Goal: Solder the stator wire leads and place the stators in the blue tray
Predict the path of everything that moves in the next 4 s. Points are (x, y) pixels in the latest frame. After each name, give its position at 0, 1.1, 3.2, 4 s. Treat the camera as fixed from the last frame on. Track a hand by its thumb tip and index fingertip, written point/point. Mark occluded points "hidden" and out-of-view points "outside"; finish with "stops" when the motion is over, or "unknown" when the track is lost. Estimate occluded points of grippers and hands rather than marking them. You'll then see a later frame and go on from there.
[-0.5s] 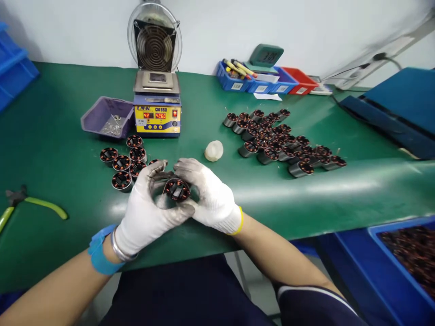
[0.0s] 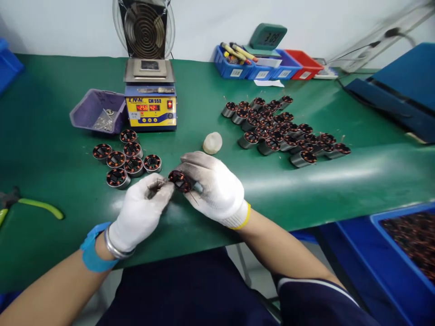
copper-wound stator: (180, 181) (235, 134) (147, 19) hidden
left hand: (171, 186)/(166, 197) (187, 210)/(189, 204) (178, 203)/(172, 180) (184, 209)/(182, 188)
right hand: (185, 184)/(174, 172) (233, 144)/(229, 123) (145, 37)/(153, 23) unknown

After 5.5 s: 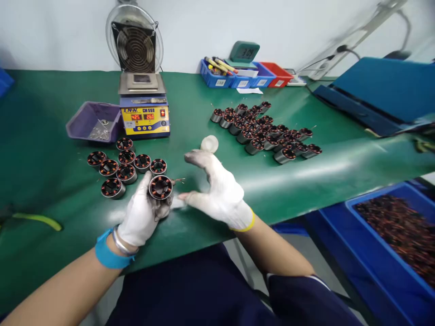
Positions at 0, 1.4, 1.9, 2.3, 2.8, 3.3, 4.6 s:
copper-wound stator: (160, 189) hidden hidden (179, 187) (187, 177) (193, 172) (232, 147)

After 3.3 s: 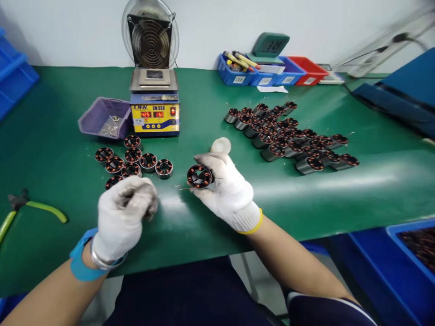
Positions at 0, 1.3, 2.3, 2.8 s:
copper-wound stator: (200, 177) (246, 152) (156, 44) (155, 53)
left hand: (158, 182)/(151, 201) (195, 218)/(195, 221) (191, 215)/(189, 212) (196, 221)/(190, 215)
right hand: (191, 184)/(190, 160) (245, 151)/(240, 144) (159, 58)/(155, 54) (151, 48)/(160, 47)

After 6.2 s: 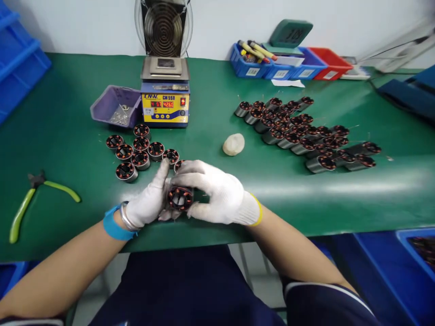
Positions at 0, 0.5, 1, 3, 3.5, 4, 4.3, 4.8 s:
copper-wound stator: (179, 198) (199, 171) (229, 168) hidden (162, 38) (177, 122) (186, 172) (168, 171)
right hand: (185, 206)/(168, 183) (200, 182)/(194, 161) (221, 178)/(228, 153) unknown

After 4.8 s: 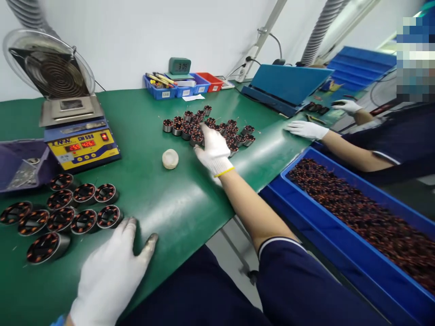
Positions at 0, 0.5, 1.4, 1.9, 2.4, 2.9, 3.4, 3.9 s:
copper-wound stator: hidden (173, 181) (126, 232) (118, 238) (108, 247) (113, 234) (135, 225) (162, 202)
left hand: (145, 231)/(133, 219) (134, 220)/(153, 216) (124, 240)/(129, 237) unknown
right hand: (194, 147)/(196, 127) (176, 183)/(171, 160) (127, 240)/(124, 230) unknown

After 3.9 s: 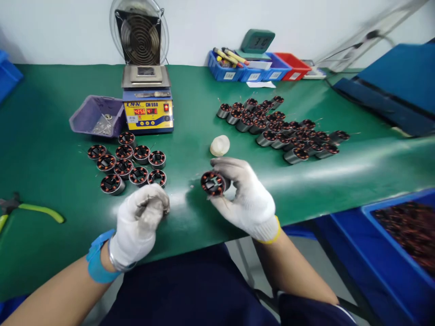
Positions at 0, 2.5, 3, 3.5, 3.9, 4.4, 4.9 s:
copper-wound stator: (157, 179) (157, 179) (157, 179) (157, 179) (154, 179) (150, 178) (145, 174)
copper-wound stator: (214, 183) hidden (142, 55) (155, 129) (167, 195) (161, 191) (152, 186)
left hand: (164, 201)/(168, 215) (181, 210)/(176, 184) (186, 212)/(179, 190) (195, 217)/(182, 210) (168, 225)/(148, 183) (125, 197)/(110, 153) (115, 202)/(115, 146)

